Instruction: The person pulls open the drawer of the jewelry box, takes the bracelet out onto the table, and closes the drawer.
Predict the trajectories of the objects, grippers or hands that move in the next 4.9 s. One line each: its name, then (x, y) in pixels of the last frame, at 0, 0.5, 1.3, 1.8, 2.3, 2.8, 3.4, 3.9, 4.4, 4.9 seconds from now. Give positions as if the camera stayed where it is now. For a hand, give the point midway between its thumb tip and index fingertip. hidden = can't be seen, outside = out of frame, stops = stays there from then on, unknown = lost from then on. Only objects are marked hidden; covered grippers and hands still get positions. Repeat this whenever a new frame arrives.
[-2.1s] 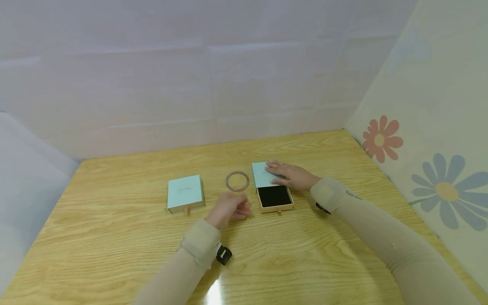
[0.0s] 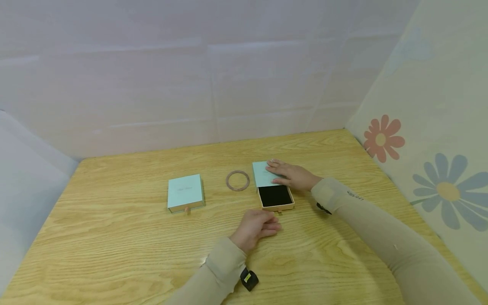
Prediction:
left hand: (281, 217) (286, 214) (291, 212) (291, 210) (290, 208) (289, 207) (288, 206) stops

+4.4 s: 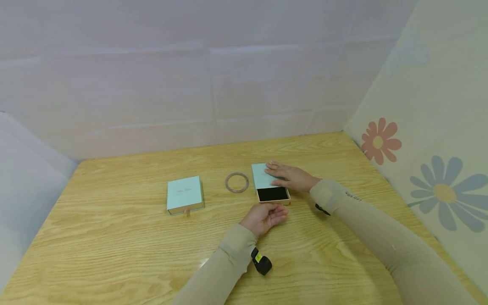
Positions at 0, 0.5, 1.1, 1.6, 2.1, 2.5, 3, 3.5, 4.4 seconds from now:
left hand: (286, 206) (285, 204) (286, 203) (285, 201) (285, 200) (284, 199) stops

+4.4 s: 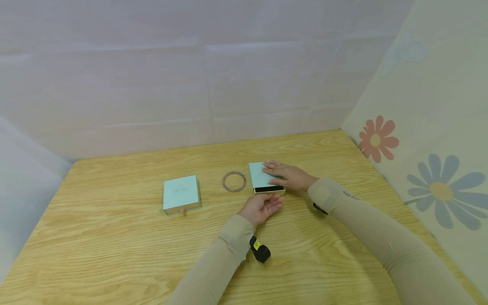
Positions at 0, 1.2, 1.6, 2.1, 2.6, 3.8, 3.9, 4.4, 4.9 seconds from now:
left hand: (281, 194) (280, 191) (280, 191) (279, 189) (279, 188) (248, 193) (244, 195) (223, 201) (212, 201)

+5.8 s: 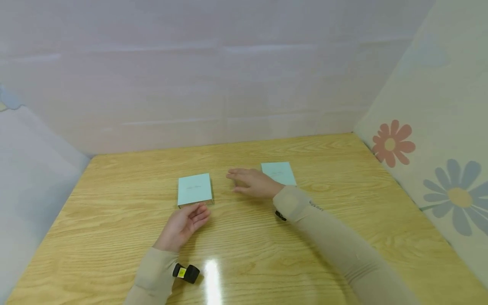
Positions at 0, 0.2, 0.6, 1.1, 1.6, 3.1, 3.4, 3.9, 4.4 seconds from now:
right hand: (234, 184) (231, 185) (223, 187) (210, 194) (200, 194) (196, 192) stops

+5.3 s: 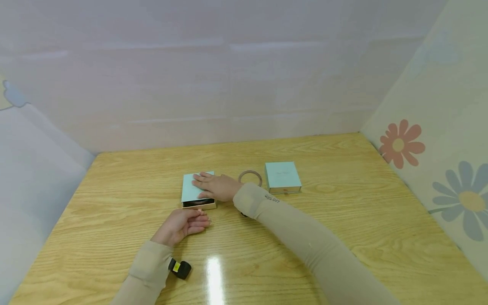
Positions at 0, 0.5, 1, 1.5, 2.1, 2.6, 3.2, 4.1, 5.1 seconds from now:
left hand: (207, 212) (207, 213) (207, 215) (207, 218) (208, 220) (208, 222) (208, 224) (208, 226) (209, 229)

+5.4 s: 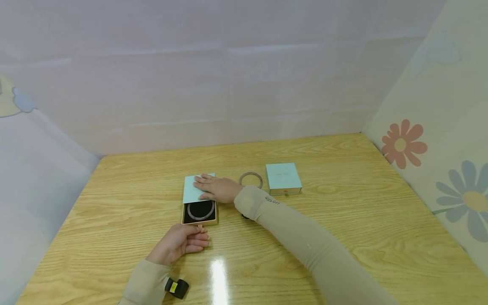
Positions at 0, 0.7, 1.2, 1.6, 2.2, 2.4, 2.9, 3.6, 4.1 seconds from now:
left hand: (209, 230) (209, 232) (198, 228) (201, 214) (209, 216) (211, 216) (213, 218) (209, 220) (209, 221)

